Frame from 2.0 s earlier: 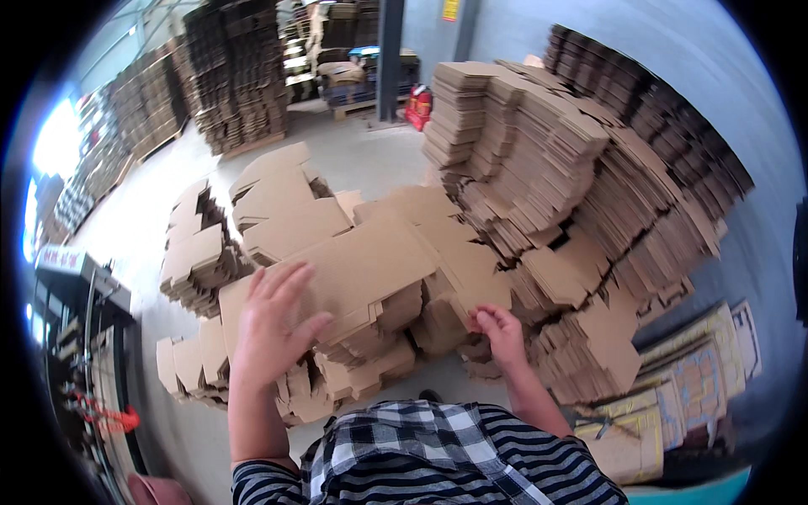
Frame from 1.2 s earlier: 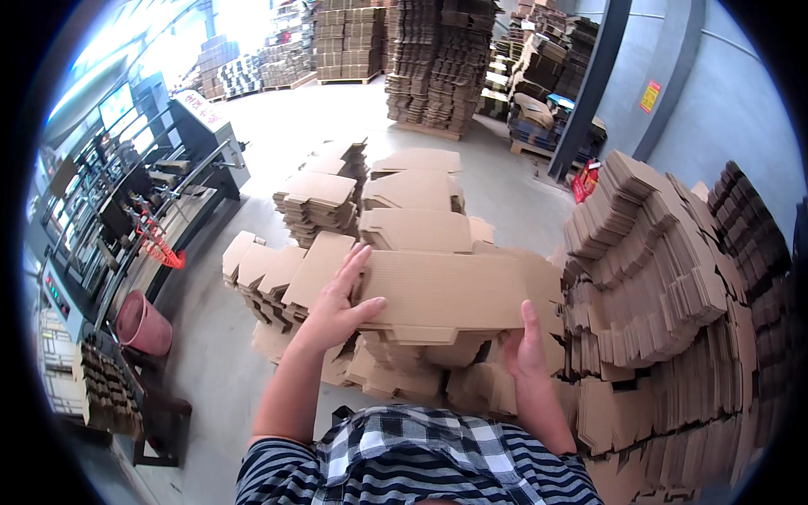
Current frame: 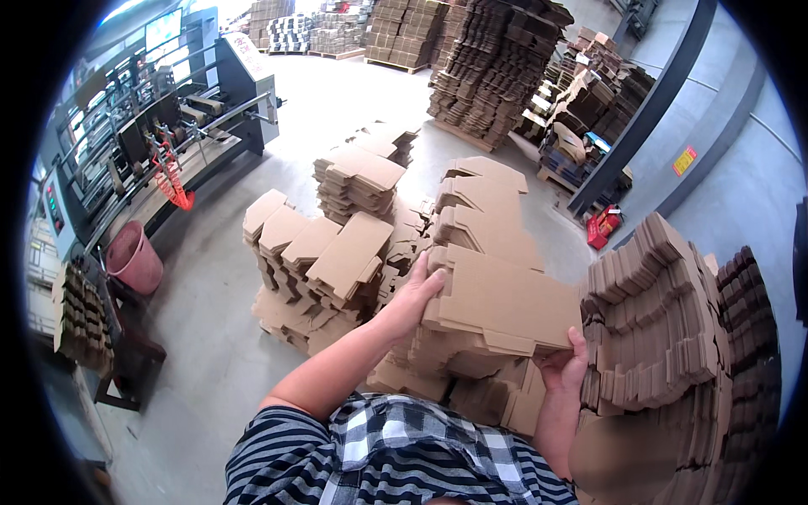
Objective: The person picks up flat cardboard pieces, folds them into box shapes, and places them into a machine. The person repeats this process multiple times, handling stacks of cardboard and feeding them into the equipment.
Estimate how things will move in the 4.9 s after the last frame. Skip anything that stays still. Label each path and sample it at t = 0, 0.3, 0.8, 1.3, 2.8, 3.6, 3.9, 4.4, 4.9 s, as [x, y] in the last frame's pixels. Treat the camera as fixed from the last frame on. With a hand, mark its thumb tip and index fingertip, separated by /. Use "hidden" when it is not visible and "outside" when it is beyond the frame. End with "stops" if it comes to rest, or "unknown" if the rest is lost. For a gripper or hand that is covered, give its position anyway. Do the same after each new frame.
stack of flat brown cardboard blanks: [490, 255] [503, 256] [512, 246] [512, 253] [508, 265] [529, 252] [539, 243] [523, 241] [500, 226]
left hand: [443, 270]/[429, 253] [475, 289]/[441, 258] [467, 254]/[452, 239] [472, 285]/[448, 253] [464, 300]/[449, 270] [449, 300]/[451, 268] [470, 310]/[482, 292] [486, 317]/[513, 314] [479, 306]/[507, 300]
right hand: [574, 330]/[558, 318] [587, 331]/[567, 316] [604, 303]/[584, 292] [609, 323]/[595, 308] [583, 329]/[569, 318] [606, 331]/[597, 309] [632, 319]/[632, 281] [614, 292]/[628, 248] [624, 309]/[640, 237]

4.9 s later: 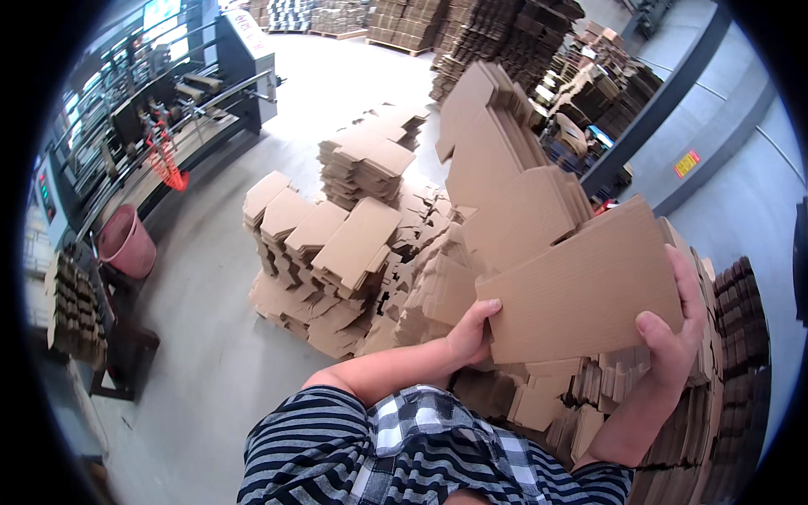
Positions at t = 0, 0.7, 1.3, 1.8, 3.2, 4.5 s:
stack of flat brown cardboard blanks: [537, 230] [324, 174] [316, 206] [309, 194] stops
left hand: [495, 302]/[521, 296] [333, 245]/[356, 228] [335, 267]/[341, 272] [300, 234]/[300, 226] [296, 218]/[325, 174] [328, 176]/[341, 173]
right hand: [646, 320]/[662, 250] [403, 201]/[407, 133] [388, 231]/[381, 178] [389, 224]/[386, 173] [385, 231]/[390, 178] [372, 236]/[379, 182]

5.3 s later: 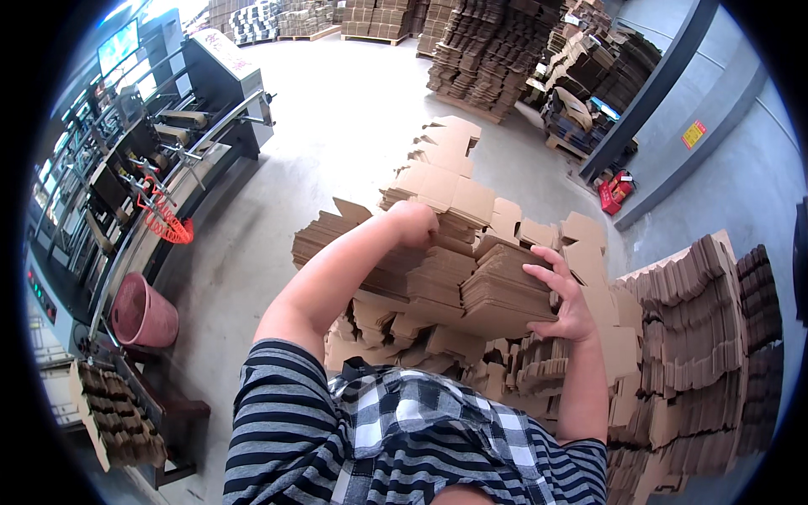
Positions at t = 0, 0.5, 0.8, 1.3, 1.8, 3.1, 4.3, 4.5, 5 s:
left hand: [423, 240]/[428, 239] [420, 276]/[423, 241] [407, 312]/[422, 235] [404, 307]/[416, 231] [403, 312]/[419, 240] [412, 310]/[414, 234] [398, 302]/[417, 233] [402, 305]/[419, 235] [409, 309]/[419, 235]
right hand: [533, 330]/[527, 272] [533, 328]/[530, 267] [533, 325]/[531, 266] [518, 331]/[551, 268] [505, 339]/[516, 295] [490, 339]/[500, 306] [499, 336]/[507, 309] [497, 340]/[506, 311] [515, 343]/[528, 298]

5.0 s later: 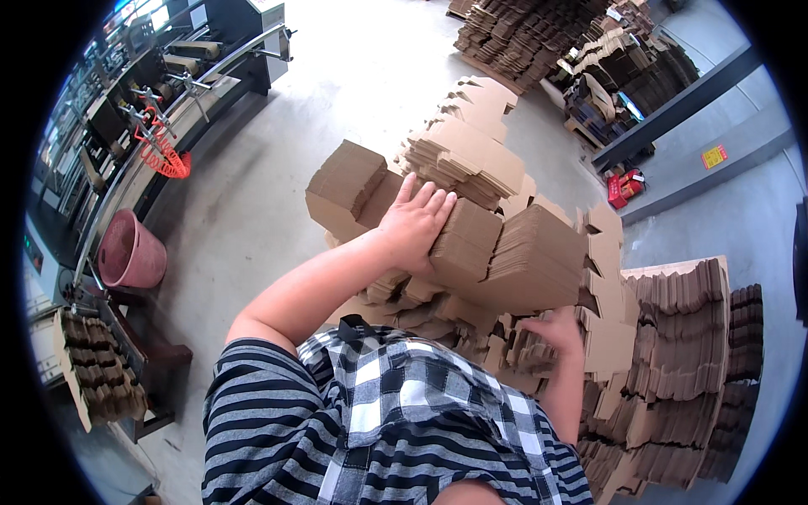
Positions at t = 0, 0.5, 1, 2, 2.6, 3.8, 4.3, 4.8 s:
right hand: [528, 320]/[546, 277] [453, 290]/[475, 239] [454, 286]/[475, 243] [528, 287]/[579, 209] [506, 314]/[513, 292] [504, 306]/[511, 290] [513, 308]/[529, 270] [536, 295]/[601, 235]

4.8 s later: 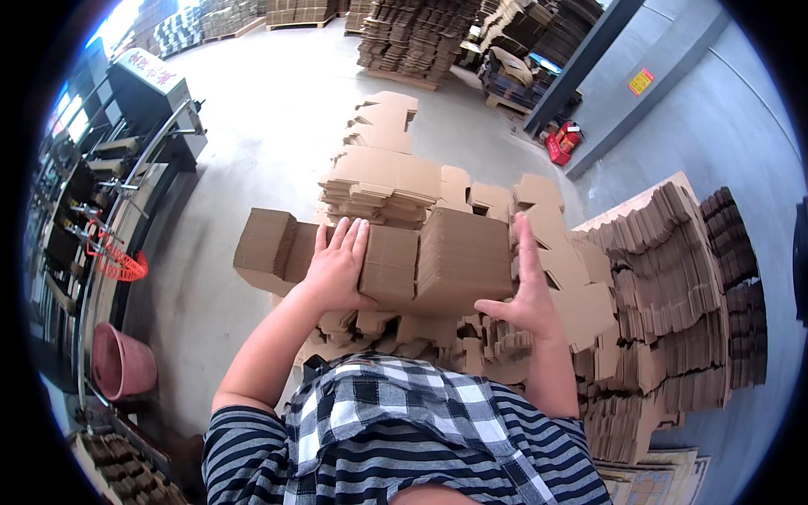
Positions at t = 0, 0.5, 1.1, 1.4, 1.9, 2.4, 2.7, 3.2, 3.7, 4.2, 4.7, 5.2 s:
right hand: [476, 299]/[525, 216] [455, 313]/[469, 229] [458, 213]/[453, 198] [453, 208]/[452, 209] [465, 205]/[466, 207] [465, 209]/[446, 208] [462, 210]/[460, 209] [462, 206]/[451, 201] [457, 212]/[440, 206] [416, 283]/[418, 274] [415, 282]/[414, 278] [546, 290]/[552, 289]

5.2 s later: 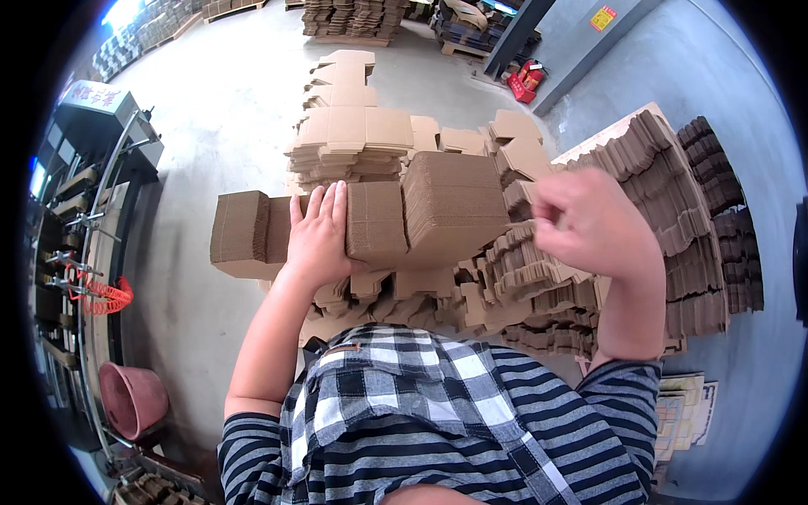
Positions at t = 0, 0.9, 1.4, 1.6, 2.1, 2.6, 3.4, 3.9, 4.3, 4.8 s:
left hand: [357, 266]/[339, 184] [339, 228]/[315, 145] [340, 193]/[343, 188] [337, 192]/[339, 189] [271, 139]/[276, 137] [158, 266]/[160, 264] [260, 199]/[266, 189] [266, 201]/[268, 202] [275, 215]/[279, 190] [246, 274]/[239, 181]
right hand: [551, 223]/[557, 222] [460, 253]/[463, 213] [457, 255]/[460, 221] [457, 254]/[460, 221] [457, 252]/[460, 216] [464, 252]/[464, 217] [458, 252]/[459, 219] [454, 255]/[458, 206] [453, 256]/[459, 198] [457, 254]/[458, 217]

